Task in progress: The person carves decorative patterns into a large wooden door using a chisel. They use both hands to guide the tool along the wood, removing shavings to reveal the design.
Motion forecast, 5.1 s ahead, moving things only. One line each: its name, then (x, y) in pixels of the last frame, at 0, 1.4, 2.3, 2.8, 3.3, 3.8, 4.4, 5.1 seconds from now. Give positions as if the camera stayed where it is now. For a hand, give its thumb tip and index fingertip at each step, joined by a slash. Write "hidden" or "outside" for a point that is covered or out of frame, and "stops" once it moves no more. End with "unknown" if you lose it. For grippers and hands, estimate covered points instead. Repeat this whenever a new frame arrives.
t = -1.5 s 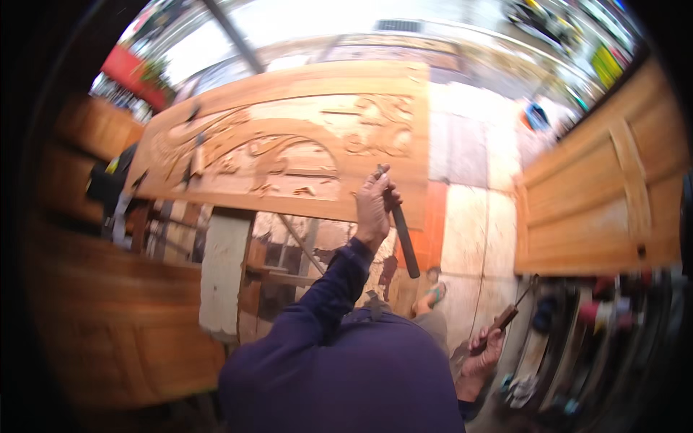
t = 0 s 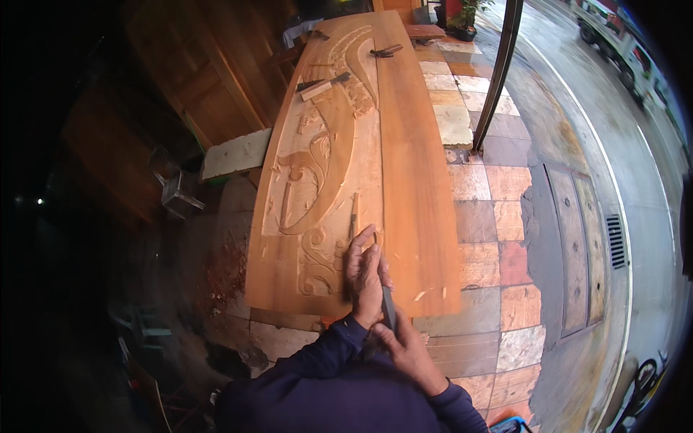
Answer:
black-handled long chisel: (388, 303) (531, 139) (450, 33) (407, 6) (364, 17) (341, 36) (345, 36) (344, 40)
claw hammer with wooden handle: (384, 52) (384, 52) (384, 52) (383, 84) (383, 67) (384, 51) stops
left hand: (375, 246)/(372, 229) (415, 155)/(394, 146) (401, 58)/(386, 53) (380, 52)/(368, 49) (380, 55)/(370, 53) (372, 72)/(362, 80) (361, 31)/(349, 42) (326, 36)/(320, 38)
right hand: (378, 331)/(387, 305) (540, 147)/(535, 147) (464, 27)/(462, 28) outside/(399, 3) (355, 11)/(350, 14) (332, 30)/(321, 35) (335, 32)/(324, 37) (334, 37)/(325, 42)

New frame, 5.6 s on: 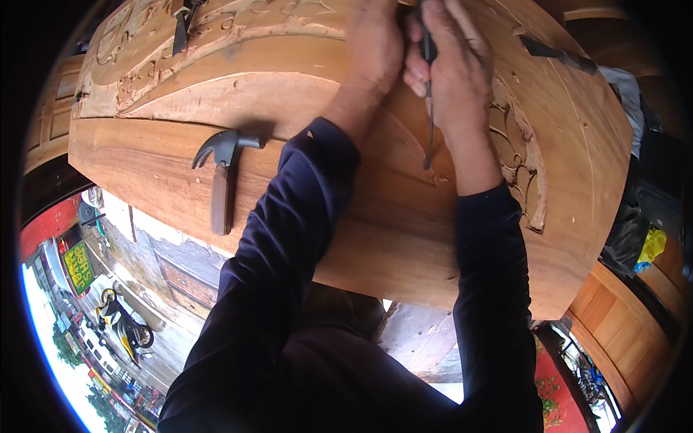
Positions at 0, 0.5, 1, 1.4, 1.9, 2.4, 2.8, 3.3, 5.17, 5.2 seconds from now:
black-handled long chisel: (429, 60) (426, 65) (466, 61) (456, 66) (461, 72) (485, 74) (467, 67) (492, 69) (538, 101) (559, 145)
left hand: outside outside outside (456, 0)/outside (477, 12)/outside (475, 8)/outside (481, 11)/outside outside outside outside
right hand: (434, 1)/outside (422, 23)/outside (486, 15)/outside (465, 22)/outside (485, 30)/(490, 8) (511, 36)/(524, 15) (491, 25)/(493, 3) (512, 35)/(510, 11) (539, 93)/(532, 77) (568, 120)/(557, 103)

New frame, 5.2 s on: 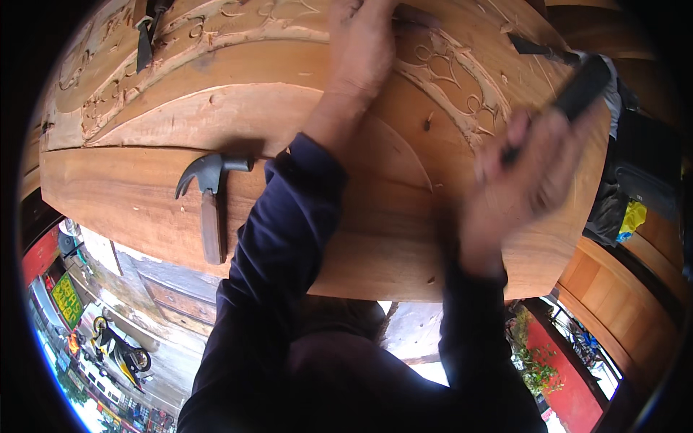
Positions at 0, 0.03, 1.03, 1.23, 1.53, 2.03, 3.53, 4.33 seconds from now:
black-handled long chisel: (547, 121) (566, 166) (524, 301) (538, 313) (450, 347) (285, 337) (311, 193) (318, 213)
left hand: outside outside (440, 190)/(452, 153) (405, 327)/(432, 312) (394, 362)/(423, 355) (264, 332)/(261, 328) (234, 150)/(306, 176) (282, 191)/(342, 211)
right hand: (550, 115)/(542, 96) (576, 145)/(566, 126) (527, 312)/(542, 309) (537, 324)/(547, 321) (447, 354)/(467, 346) (274, 353)/(276, 324) (216, 223)/(259, 181) (221, 247)/(271, 190)

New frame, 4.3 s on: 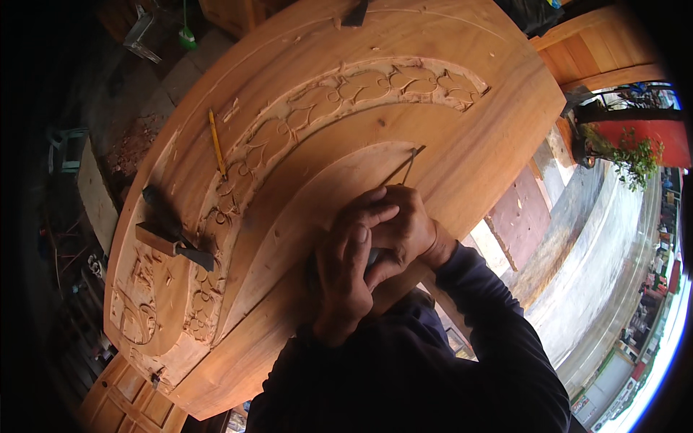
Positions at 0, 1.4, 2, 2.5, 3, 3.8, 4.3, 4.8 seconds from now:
black-handled long chisel: (384, 222) (344, 196) (353, 214) (394, 220) (382, 211) (407, 205) (419, 207) (435, 228)
left hand: (361, 228)/(391, 210) (297, 177)/(335, 181) (278, 213)/(311, 184) (242, 223)/(276, 164) (324, 236)/(358, 206) (395, 260)/(400, 216) (424, 249)/(428, 215) (419, 249)/(416, 204)
right hand: (363, 289)/(356, 239) (302, 242)/(315, 198) (328, 254)/(340, 217) (382, 275)/(391, 220) (356, 283)/(353, 238) (390, 296)/(378, 255) (409, 293)/(397, 249) (417, 255)/(419, 243)

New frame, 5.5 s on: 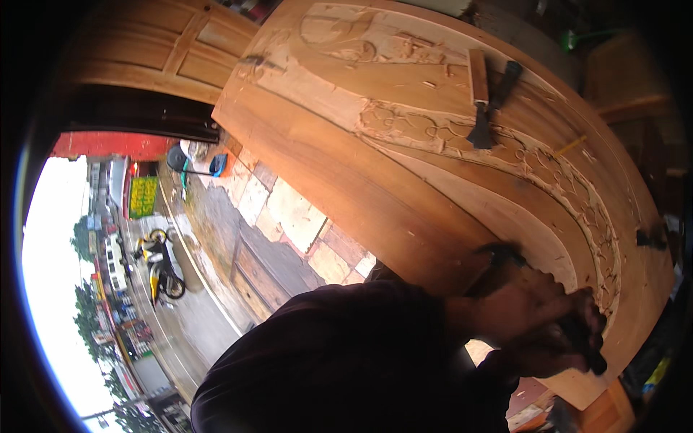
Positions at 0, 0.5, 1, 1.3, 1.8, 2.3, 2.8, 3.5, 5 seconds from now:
black-handled long chisel: (572, 330) (490, 222) (461, 206) (452, 200) (446, 200) (434, 196) (456, 194) (452, 192) (466, 186)
left hand: (549, 335)/(575, 299) (482, 212)/(480, 195) (465, 195)/(460, 189) (457, 170)/(454, 180) (452, 170)/(451, 180) (442, 165)/(439, 177) (456, 166)/(456, 172) (446, 158)/(448, 168) (460, 159)/(457, 169)
right hand: (576, 388)/(589, 344) (496, 236)/(495, 216) (471, 221)/(465, 212) (462, 211)/(456, 199) (457, 210)/(449, 196) (446, 204)/(437, 187) (466, 198)/(460, 186) (474, 172)/(467, 188) (479, 194)/(471, 182)

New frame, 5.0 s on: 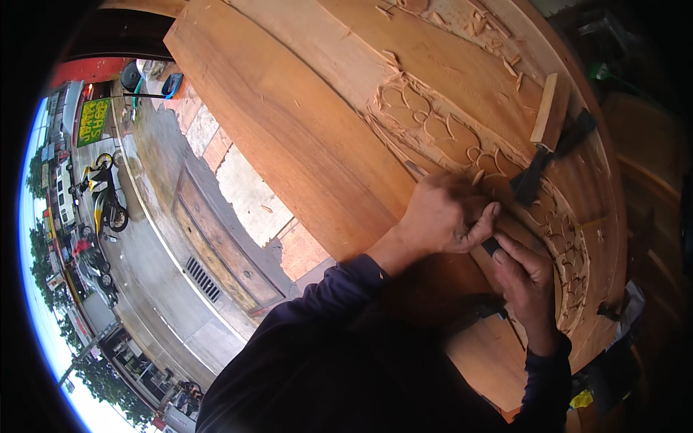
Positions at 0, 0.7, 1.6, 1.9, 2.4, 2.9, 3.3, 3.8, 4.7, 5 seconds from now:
black-handled long chisel: (485, 240) (481, 246) (477, 244) (476, 246) (476, 246) (477, 249) (475, 250) (480, 251) (463, 262) (458, 253)
left hand: (492, 208)/(481, 213) (487, 204)/(473, 214) (483, 205)/(476, 213) (480, 204)/(472, 212) (484, 210)/(477, 215) (484, 211)/(479, 215) (481, 210)/(473, 216) (478, 203)/(468, 213) (474, 244)/(462, 237) (465, 223)/(461, 220)
right hand: (497, 257)/(489, 232) (494, 259)/(487, 232) (491, 260)/(484, 235) (487, 261)/(481, 234) (490, 265)/(484, 239) (488, 268)/(478, 237) (487, 268)/(478, 239) (552, 289)/(533, 276) (473, 279)/(474, 248) (469, 275)/(464, 246)

